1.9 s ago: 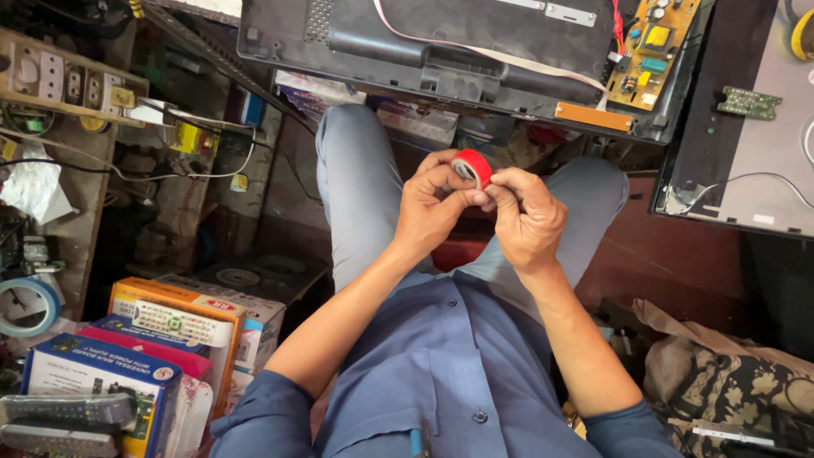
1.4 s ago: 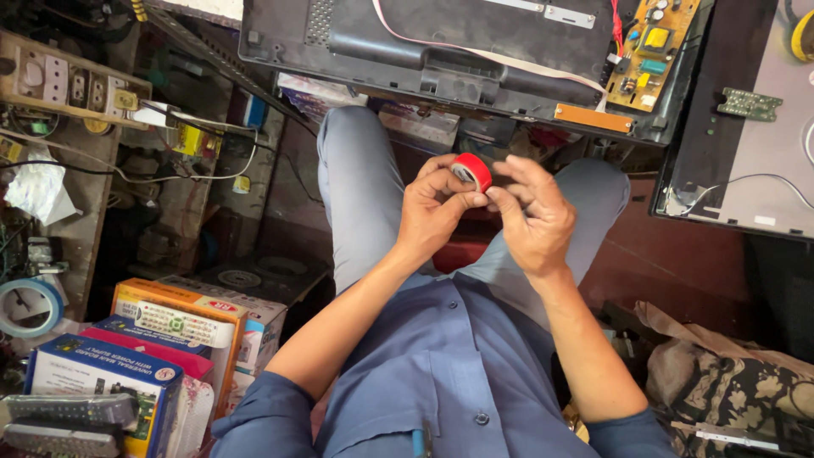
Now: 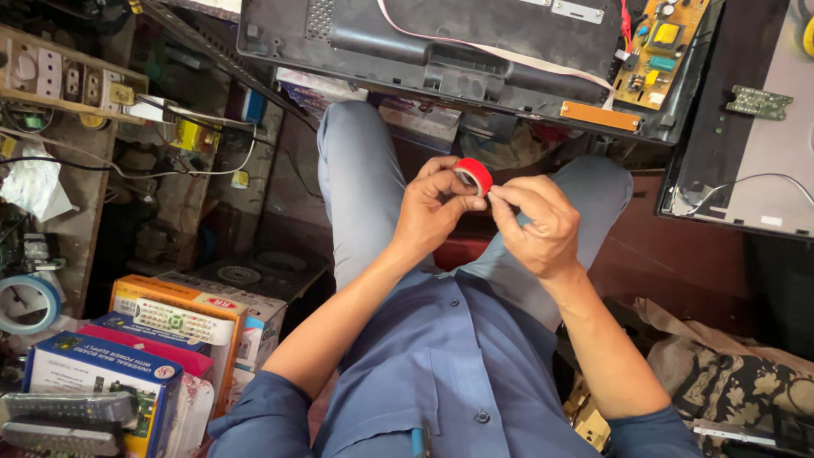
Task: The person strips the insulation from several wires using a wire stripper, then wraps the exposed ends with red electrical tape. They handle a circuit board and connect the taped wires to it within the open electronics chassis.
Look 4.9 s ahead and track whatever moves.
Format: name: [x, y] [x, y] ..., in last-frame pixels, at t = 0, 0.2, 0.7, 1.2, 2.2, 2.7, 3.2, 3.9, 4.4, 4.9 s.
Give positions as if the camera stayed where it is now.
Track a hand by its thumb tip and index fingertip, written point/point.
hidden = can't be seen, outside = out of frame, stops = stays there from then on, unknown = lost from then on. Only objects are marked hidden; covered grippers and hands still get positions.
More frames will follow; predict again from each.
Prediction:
red electrical tape roll: [472, 177] [472, 181] [478, 179] [478, 181] [487, 181] [483, 206] [483, 197] [468, 181] [561, 222] hidden
strip of red tape: hidden hidden hidden hidden hidden hidden hidden [507, 165] [586, 146] [518, 223]
left hand: [480, 203]/[472, 195] [480, 206]/[469, 198] [486, 205]/[477, 196] [486, 205]/[476, 197] [489, 214]/[488, 189] [489, 226]/[473, 230] [483, 213]/[478, 218] [479, 175]/[460, 206] [566, 213]/[549, 216] [476, 84]/[477, 66]
right hand: [494, 196]/[498, 188] [489, 200]/[496, 193] [495, 198]/[510, 174] [492, 201]/[501, 197] [506, 194]/[511, 189] [513, 168]/[510, 165] [494, 178]/[477, 197] [482, 183]/[498, 164] [545, 129]/[571, 118] [528, 237]/[514, 234]

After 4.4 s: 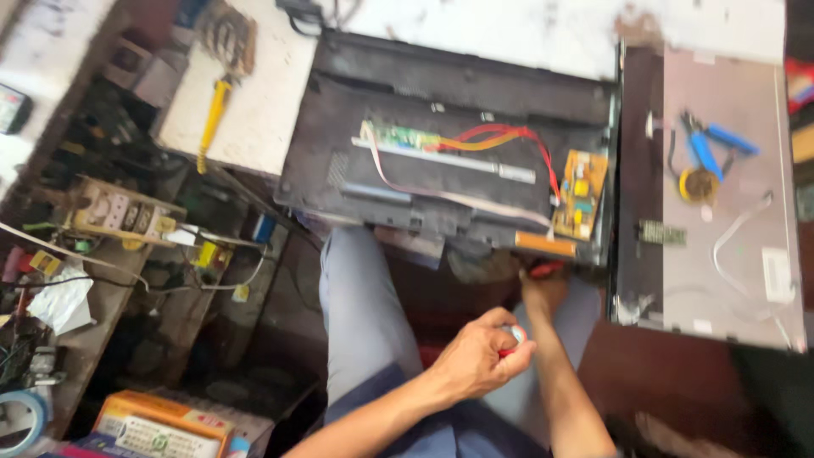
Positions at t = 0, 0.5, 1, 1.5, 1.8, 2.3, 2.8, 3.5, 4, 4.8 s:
strip of red tape: [544, 270] [481, 338] [556, 101] [564, 123] [591, 94] [569, 104] [551, 103] [551, 99] [530, 112] [536, 130]
red and yellow wire bundle: [511, 130] [511, 130] [511, 130] [531, 141] [536, 142] [535, 146] [527, 143] [527, 148] [522, 155] [523, 144]
left hand: [517, 331]/[505, 332] [451, 222]/[452, 209] [514, 167]/[517, 148] [518, 122]/[517, 121] [521, 131]/[516, 128] [523, 135]/[526, 134] [520, 138]/[523, 141] [515, 146]/[529, 125] [508, 151]/[507, 148] [521, 147]/[514, 154]
right hand: [510, 255]/[530, 247] [488, 351]/[478, 348] [541, 147]/[566, 95] [539, 185]/[572, 122] [574, 123]/[597, 92] [547, 132]/[562, 115] [536, 131]/[548, 110] [537, 120]/[549, 118] [546, 95]/[584, 64] [545, 126]/[543, 139]

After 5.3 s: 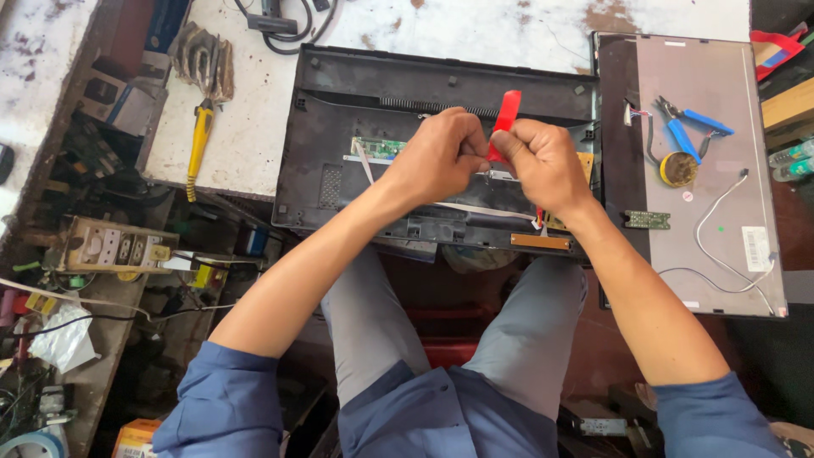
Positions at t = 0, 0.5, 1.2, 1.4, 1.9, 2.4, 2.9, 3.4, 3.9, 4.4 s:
strip of red tape: [505, 121] [481, 162] [506, 172] [499, 147] [498, 115] [493, 118] [499, 122] [506, 116] [503, 123] [500, 121]
red and yellow wire bundle: [495, 154] [492, 159] [491, 166] [489, 156] [499, 141] [510, 109] [513, 110] [522, 108] [523, 111] [514, 121]
left hand: [481, 163]/[470, 156] [461, 164]/[474, 158] [481, 165]/[478, 164] [478, 161]/[473, 154] [468, 164]/[496, 123] [479, 113]/[487, 112] [488, 115]/[493, 107] [496, 114]/[496, 111] [497, 123]/[498, 124] [492, 116]/[491, 115]
right hand: [496, 136]/[503, 162] [495, 130]/[491, 109] [504, 159]/[497, 152] [499, 142]/[494, 147] [491, 126]/[485, 148] [515, 135]/[522, 90] [545, 137]/[532, 108] [550, 122]/[544, 118] [548, 120]/[545, 119] [514, 150]/[520, 118]

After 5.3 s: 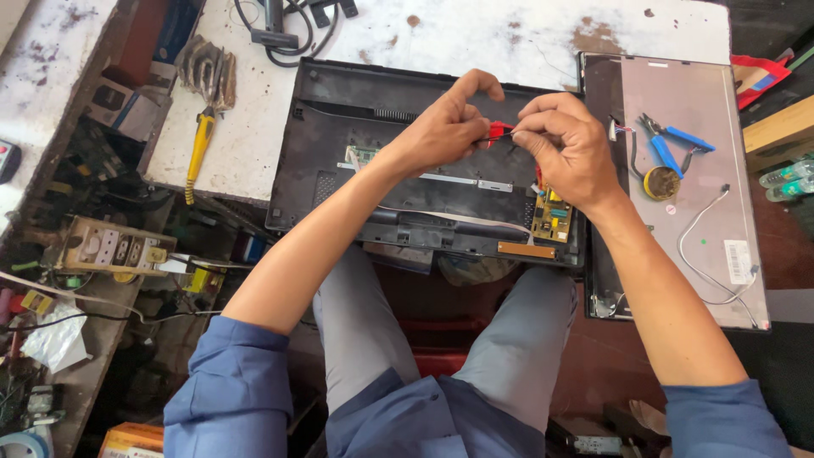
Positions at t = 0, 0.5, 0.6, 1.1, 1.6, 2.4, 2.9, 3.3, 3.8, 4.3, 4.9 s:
strip of red tape: [496, 131] [501, 138] [506, 135] [503, 142] [500, 142] [494, 141] [503, 134] [500, 138] [491, 131] [490, 166] [493, 158]
red and yellow wire bundle: [509, 130] [510, 130] [511, 130] [508, 131] [504, 126] [505, 129] [499, 129] [499, 126] [494, 133] [494, 152] [494, 161]
left hand: [487, 128]/[496, 107] [497, 137]/[498, 132] [499, 139]/[496, 134] [494, 137]/[491, 136] [491, 129]/[495, 118] [492, 128]/[488, 139] [494, 130]/[488, 140] [486, 147]/[486, 130] [472, 170]/[494, 145] [482, 152]/[486, 157] [472, 167]/[482, 160]
right hand: [516, 138]/[519, 133] [519, 137]/[520, 126] [519, 136]/[520, 125] [518, 138]/[516, 132] [517, 143]/[507, 133] [509, 140]/[511, 114] [504, 126]/[505, 124] [504, 125]/[500, 128] [501, 130]/[499, 115] [497, 167]/[501, 155] [496, 146]/[498, 170]

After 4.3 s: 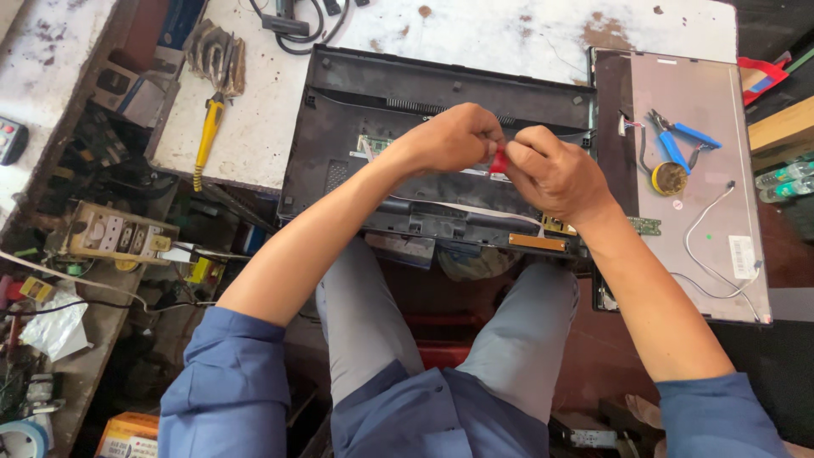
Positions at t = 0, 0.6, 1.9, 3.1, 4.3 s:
red electrical tape roll: hidden hidden hidden [420, 269] [426, 288]
red and yellow wire bundle: [502, 148] [502, 157] [494, 138] [519, 194] [519, 194]
left hand: [491, 148]/[494, 152] [481, 163]/[491, 156] [492, 144]/[494, 116] [418, 276]/[417, 273] [427, 301]/[432, 300]
right hand: [506, 163]/[511, 151] [505, 142]/[506, 167] [513, 127]/[514, 144] [427, 290]/[431, 278] [443, 296]/[444, 294]

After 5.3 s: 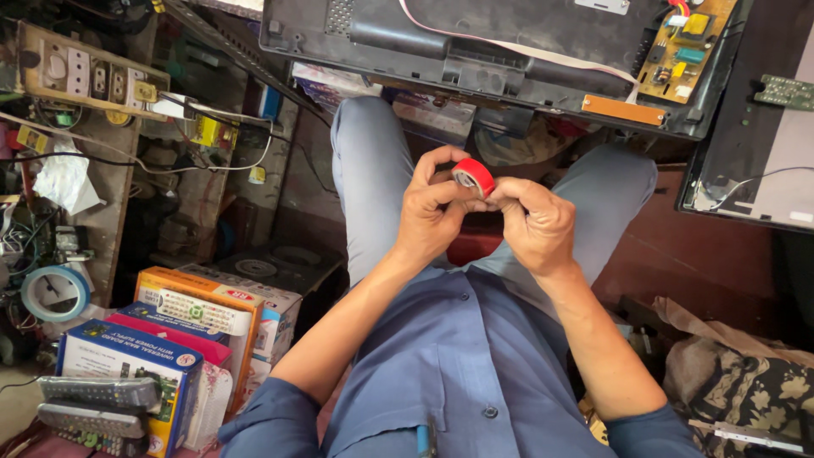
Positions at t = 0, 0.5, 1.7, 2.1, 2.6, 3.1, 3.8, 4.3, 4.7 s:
red electrical tape roll: [472, 178] [472, 182] [476, 186] [482, 189] [483, 182] [481, 184] [495, 188] [498, 208] [492, 205]
left hand: [469, 195]/[480, 195] [468, 198]/[479, 199] [469, 200]/[480, 206] [471, 205]/[480, 211] [477, 200]/[479, 205] [484, 207]/[480, 201] [505, 222]/[499, 198] [509, 217]/[489, 230] [496, 209]/[487, 229]
right hand: [497, 191]/[496, 188] [497, 192]/[499, 190] [507, 200]/[517, 184] [502, 206]/[510, 202] [501, 200]/[509, 190] [497, 208]/[503, 206] [515, 187]/[519, 175] [547, 173]/[537, 178] [545, 176]/[529, 160]

